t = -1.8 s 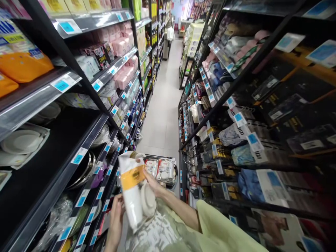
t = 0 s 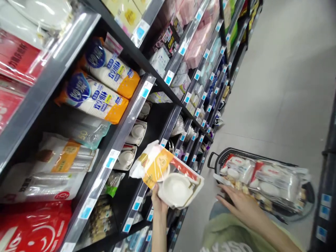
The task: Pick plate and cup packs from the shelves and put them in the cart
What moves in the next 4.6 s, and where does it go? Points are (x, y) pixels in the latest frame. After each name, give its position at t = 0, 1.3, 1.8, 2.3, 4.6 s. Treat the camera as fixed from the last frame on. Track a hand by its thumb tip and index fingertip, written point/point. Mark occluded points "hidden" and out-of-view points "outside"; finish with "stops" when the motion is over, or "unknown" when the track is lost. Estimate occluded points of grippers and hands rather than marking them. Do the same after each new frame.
disposable tableware pack with orange label: (167, 176) hidden hidden (148, 107) (148, 107)
right hand: (217, 194)/(215, 188) (232, 190)/(233, 184) (230, 189)/(231, 184) (234, 190)/(237, 185) (242, 186)/(239, 177)

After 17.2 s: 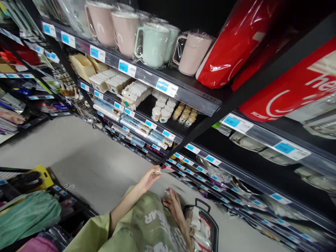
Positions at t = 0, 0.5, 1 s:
small clear toothpick jar: (157, 172) (154, 174) (150, 173)
left hand: (157, 169)/(158, 167) (152, 169)/(156, 169) (151, 173)/(154, 169)
right hand: (170, 191)/(168, 189) (171, 185)/(165, 182) (171, 188)/(167, 188)

